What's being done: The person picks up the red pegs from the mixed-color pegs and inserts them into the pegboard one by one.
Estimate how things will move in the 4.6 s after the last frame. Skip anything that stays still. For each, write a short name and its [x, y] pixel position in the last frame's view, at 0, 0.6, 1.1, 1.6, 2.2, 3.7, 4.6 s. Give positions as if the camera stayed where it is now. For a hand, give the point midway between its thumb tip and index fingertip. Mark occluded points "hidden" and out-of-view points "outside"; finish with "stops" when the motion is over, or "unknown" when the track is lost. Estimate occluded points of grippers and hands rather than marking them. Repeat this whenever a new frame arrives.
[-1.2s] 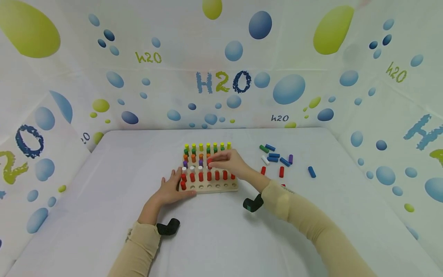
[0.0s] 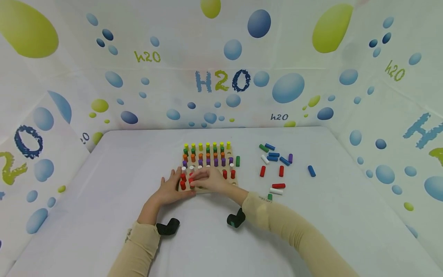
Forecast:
right hand: [185, 180] [185, 183] [187, 183] [194, 179] [208, 174] [247, 166] [254, 169]

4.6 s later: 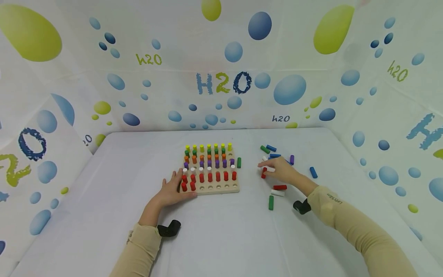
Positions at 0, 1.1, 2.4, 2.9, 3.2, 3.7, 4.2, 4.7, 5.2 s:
red peg: [264, 173] [263, 174] [249, 166] [230, 164] [221, 166] [209, 172] [202, 180] [202, 184] [202, 186]
right hand: [255, 171] [256, 178] [244, 164] [225, 163] [217, 164] [203, 170] [196, 179] [196, 184] [195, 185]

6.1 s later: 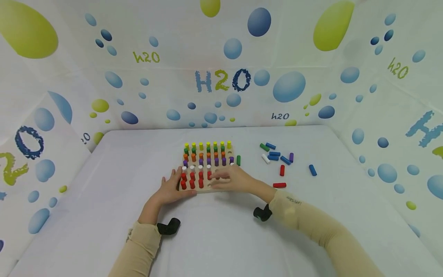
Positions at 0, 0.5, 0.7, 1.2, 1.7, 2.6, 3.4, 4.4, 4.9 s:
red peg: [280, 185] [280, 185] [280, 185] [280, 185] [280, 185] [280, 185] [278, 186] [275, 179] [273, 173]
right hand: [206, 183] [220, 179] [225, 177] [240, 173] [252, 172] [266, 176] [268, 187] [266, 181] [265, 172]

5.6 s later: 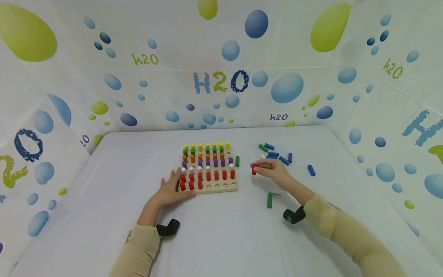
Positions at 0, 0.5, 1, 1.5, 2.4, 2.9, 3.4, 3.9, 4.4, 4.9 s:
red peg: [254, 169] [234, 170] [224, 174] [216, 177] [208, 182] stops
right hand: [248, 167] [229, 167] [218, 170] [211, 172] [202, 179] [202, 179] [203, 182] [209, 178] [224, 172] [240, 166]

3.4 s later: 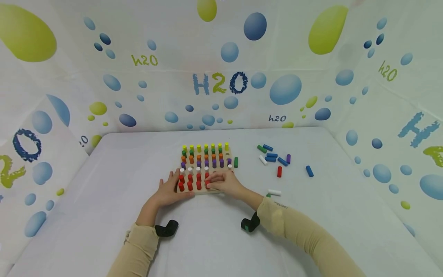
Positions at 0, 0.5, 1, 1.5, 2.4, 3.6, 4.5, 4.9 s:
right hand: [202, 183] [208, 179] [222, 173] [238, 167] [258, 164] [271, 171] stops

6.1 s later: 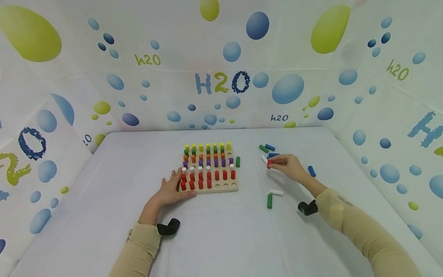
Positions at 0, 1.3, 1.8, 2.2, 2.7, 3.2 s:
red peg: [269, 164] [240, 170] [233, 173] [226, 174] [218, 180] [218, 183]
right hand: [264, 163] [235, 168] [227, 170] [221, 174] [214, 178] [212, 182]

